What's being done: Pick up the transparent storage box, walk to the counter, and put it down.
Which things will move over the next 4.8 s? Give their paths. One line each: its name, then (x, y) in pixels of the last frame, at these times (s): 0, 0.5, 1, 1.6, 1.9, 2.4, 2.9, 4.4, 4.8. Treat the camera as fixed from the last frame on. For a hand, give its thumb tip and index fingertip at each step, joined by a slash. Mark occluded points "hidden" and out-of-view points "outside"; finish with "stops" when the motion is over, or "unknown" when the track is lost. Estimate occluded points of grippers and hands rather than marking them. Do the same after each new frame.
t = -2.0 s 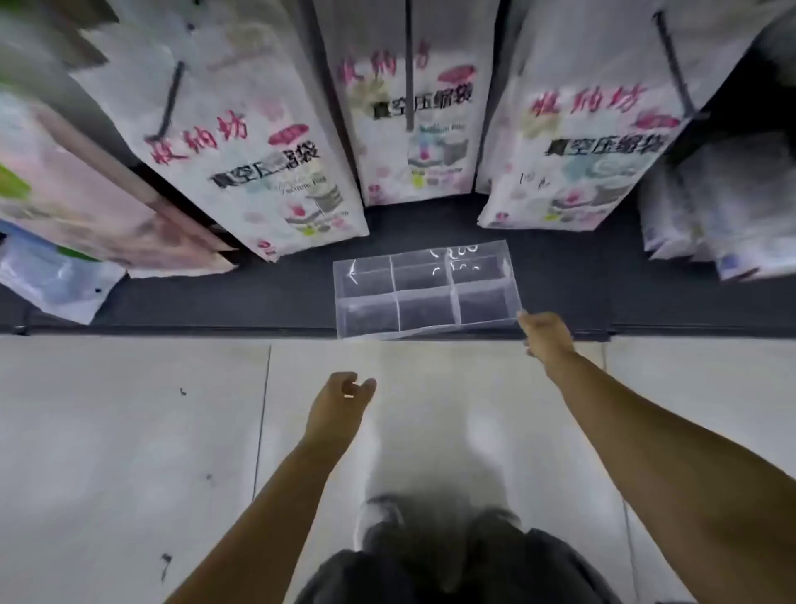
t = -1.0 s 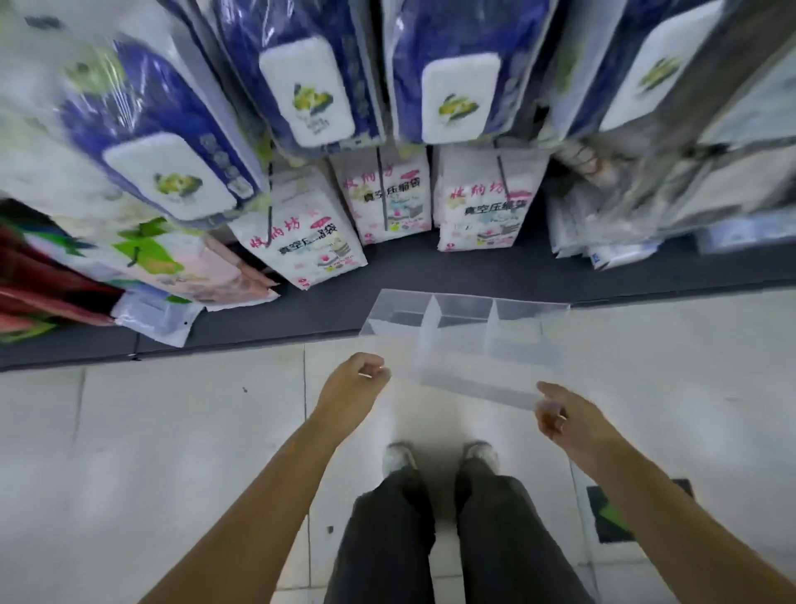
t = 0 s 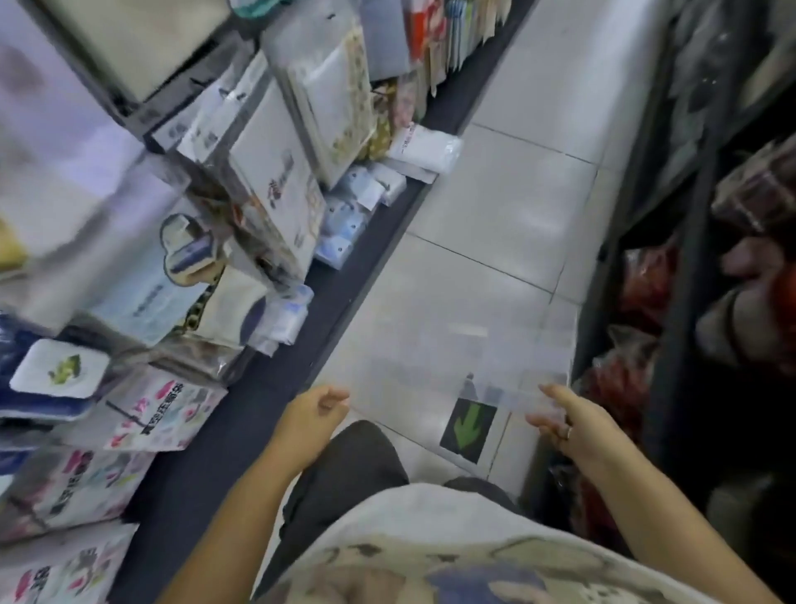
transparent divided storage box: (460, 355) (530, 174) (633, 38) outside outside outside outside outside outside
left hand: (347, 403)/(351, 397) (395, 188)/(400, 184) (528, 29)/(528, 32) outside outside outside outside outside outside
right hand: (539, 382)/(540, 392) (570, 206)/(568, 230) (656, 78)/(650, 89) outside outside outside outside outside outside

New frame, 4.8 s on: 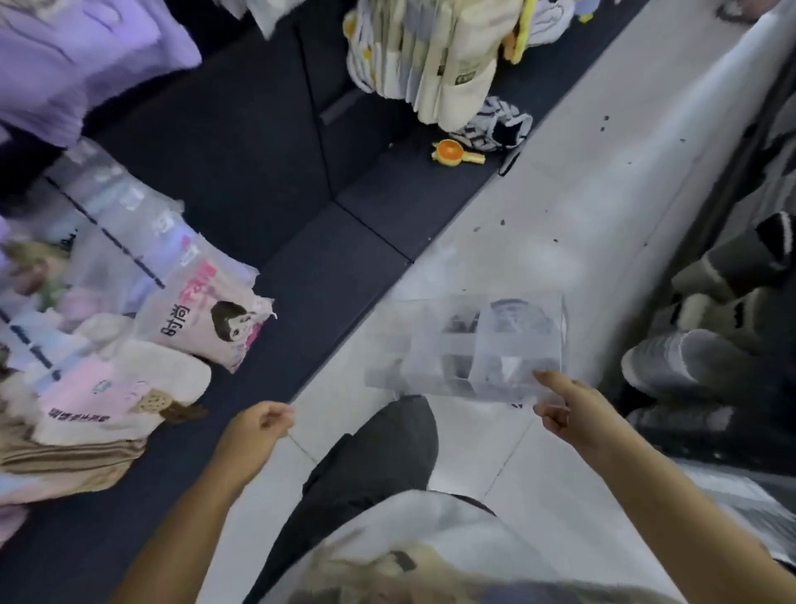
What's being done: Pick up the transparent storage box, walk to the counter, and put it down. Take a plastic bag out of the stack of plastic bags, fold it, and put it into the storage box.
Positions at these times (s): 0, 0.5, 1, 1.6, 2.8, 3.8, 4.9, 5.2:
transparent divided storage box: (469, 347) (436, 138) (388, 186) (367, 240) (351, 221) (370, 224) stops
clear plastic bag: hidden hidden hidden hidden hidden (433, 236) (424, 252) (419, 256)
left hand: (290, 419)/(295, 415) (357, 252)/(362, 247) (382, 233)/(368, 238) (381, 263)/(359, 256) (407, 279)/(386, 278) (429, 259)/(428, 258) (412, 257)/(403, 255) (402, 263)/(392, 258)
right hand: (535, 368)/(537, 380) (489, 167)/(495, 190) (415, 182)/(421, 182) (387, 218)/(387, 218) (358, 241)/(344, 223) (418, 214)/(424, 219) (421, 231)/(428, 236) (427, 233)/(422, 234)

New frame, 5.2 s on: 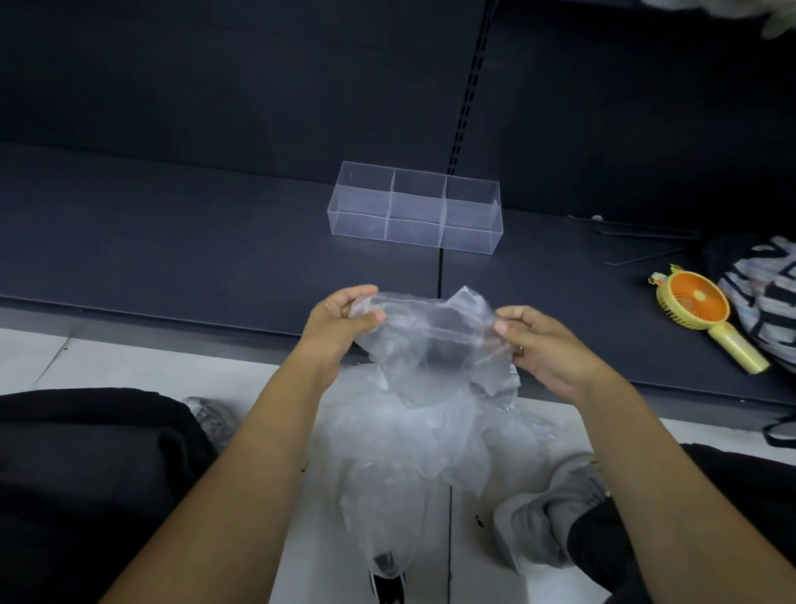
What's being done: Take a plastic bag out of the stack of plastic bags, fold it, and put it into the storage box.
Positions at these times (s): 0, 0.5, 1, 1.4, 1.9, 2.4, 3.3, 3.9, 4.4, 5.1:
clear plastic bag: (433, 342) (420, 338) (442, 352) (437, 341) (394, 351) (403, 313) (402, 300) (398, 310) (421, 318) (411, 313)
left hand: (386, 315)/(381, 289) (395, 315)/(393, 289) (353, 324)/(335, 308) (420, 293)/(419, 306) (317, 291)/(318, 308) (328, 283)/(328, 293) (389, 332)/(386, 340) (368, 333)/(365, 349) (350, 352)/(352, 363) (374, 280)/(362, 255)
right hand: (493, 320)/(487, 320) (462, 358)/(466, 325) (485, 297)/(487, 311) (445, 368)/(443, 333) (488, 350)/(464, 370) (525, 299)/(530, 287) (434, 338)/(437, 327) (506, 334)/(507, 329) (544, 359)/(546, 356) (396, 351)/(413, 317)

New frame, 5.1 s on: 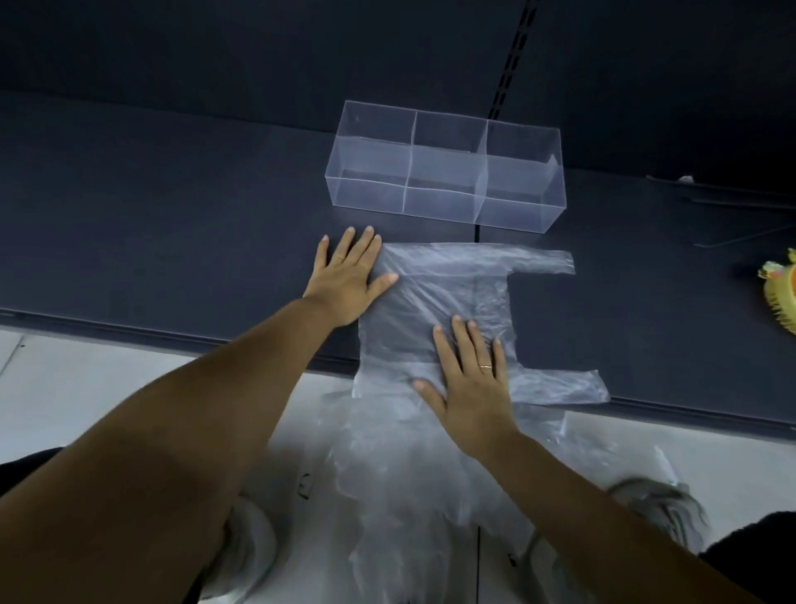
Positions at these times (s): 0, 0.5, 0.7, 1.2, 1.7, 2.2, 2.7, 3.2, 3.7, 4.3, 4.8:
clear plastic bag: (438, 319) (443, 320) (444, 320) (429, 313) (448, 287) (434, 284) (438, 283) (437, 285) (442, 285) (451, 305) (446, 302)
left hand: (389, 272)/(373, 234) (406, 294)/(388, 252) (412, 303)/(388, 262) (351, 379)/(362, 368) (347, 267)/(349, 283) (345, 250)/(338, 266) (395, 293)/(391, 252) (404, 308)/(386, 260) (428, 322)/(429, 301) (391, 325)/(394, 324) (353, 294)/(354, 310)
right hand: (419, 376)/(440, 326) (528, 289)/(557, 263) (561, 305)/(594, 281) (513, 389)/(509, 384) (585, 274)/(593, 288) (557, 263)/(561, 277) (396, 271)/(408, 243) (507, 305)/(520, 275) (495, 322)/(493, 328) (494, 321)/(490, 323) (503, 282)/(499, 295)

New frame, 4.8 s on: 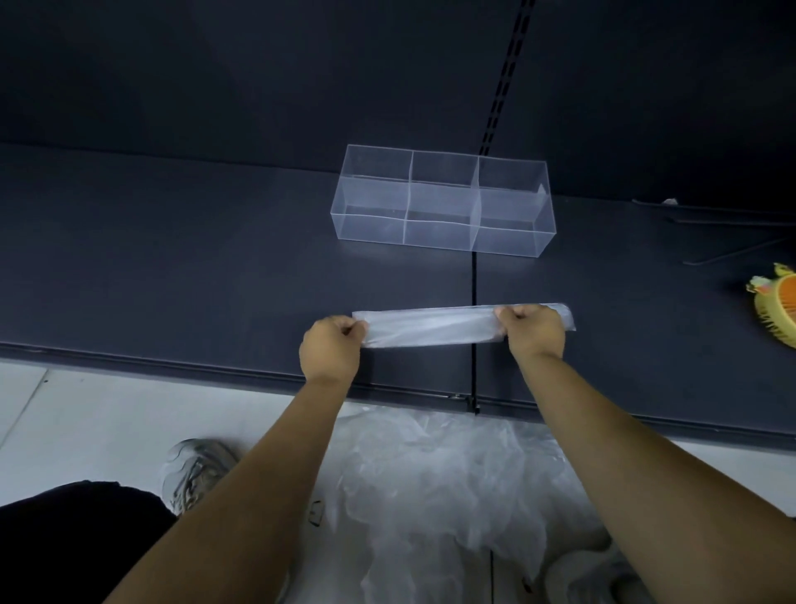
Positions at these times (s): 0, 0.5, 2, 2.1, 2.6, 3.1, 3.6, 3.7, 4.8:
clear plastic bag: (448, 325) (451, 325) (463, 371) (464, 375) (443, 351) (443, 362) (440, 351) (440, 347) (435, 344)
left hand: (358, 321)/(361, 336) (422, 355)/(390, 311) (558, 416)/(537, 358) (531, 389)/(535, 359) (447, 330)/(464, 328) (400, 319)/(398, 297) (460, 370)/(472, 375) (452, 357)/(453, 390) (436, 362)/(410, 318)
right hand: (501, 304)/(498, 317) (495, 300)/(497, 300) (551, 402)/(572, 407) (548, 350)/(551, 379) (479, 371)/(474, 372) (486, 385)/(485, 375) (496, 371)/(489, 340) (492, 375)/(475, 331) (442, 360)/(467, 350)

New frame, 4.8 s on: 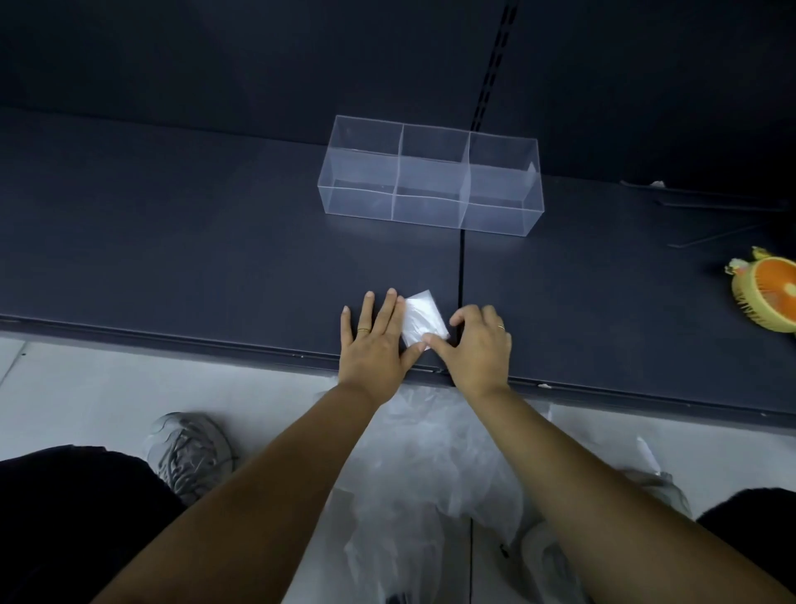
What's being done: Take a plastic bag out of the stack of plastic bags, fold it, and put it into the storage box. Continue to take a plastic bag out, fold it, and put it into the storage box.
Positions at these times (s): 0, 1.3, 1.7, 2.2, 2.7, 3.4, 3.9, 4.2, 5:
clear plastic bag: (422, 320) (469, 247) (505, 202) (503, 217) stops
clear plastic bag: hidden hidden hidden hidden (497, 440) (480, 361) (424, 337) (403, 343) (446, 340)
left hand: (422, 338)/(397, 294) (440, 233)/(442, 231) (439, 236)/(423, 187) (396, 324)/(376, 283) (384, 360)/(361, 314) (434, 323)/(429, 340) (393, 313)/(399, 329) (327, 308)/(335, 332) (453, 291)/(454, 292)
right hand: (428, 335)/(453, 326) (482, 237)/(489, 237) (526, 189)/(533, 192) (468, 281)/(470, 288) (478, 427)/(492, 426) (563, 275)/(536, 295) (442, 381)/(453, 344) (473, 350)/(477, 353) (500, 285)/(502, 298)

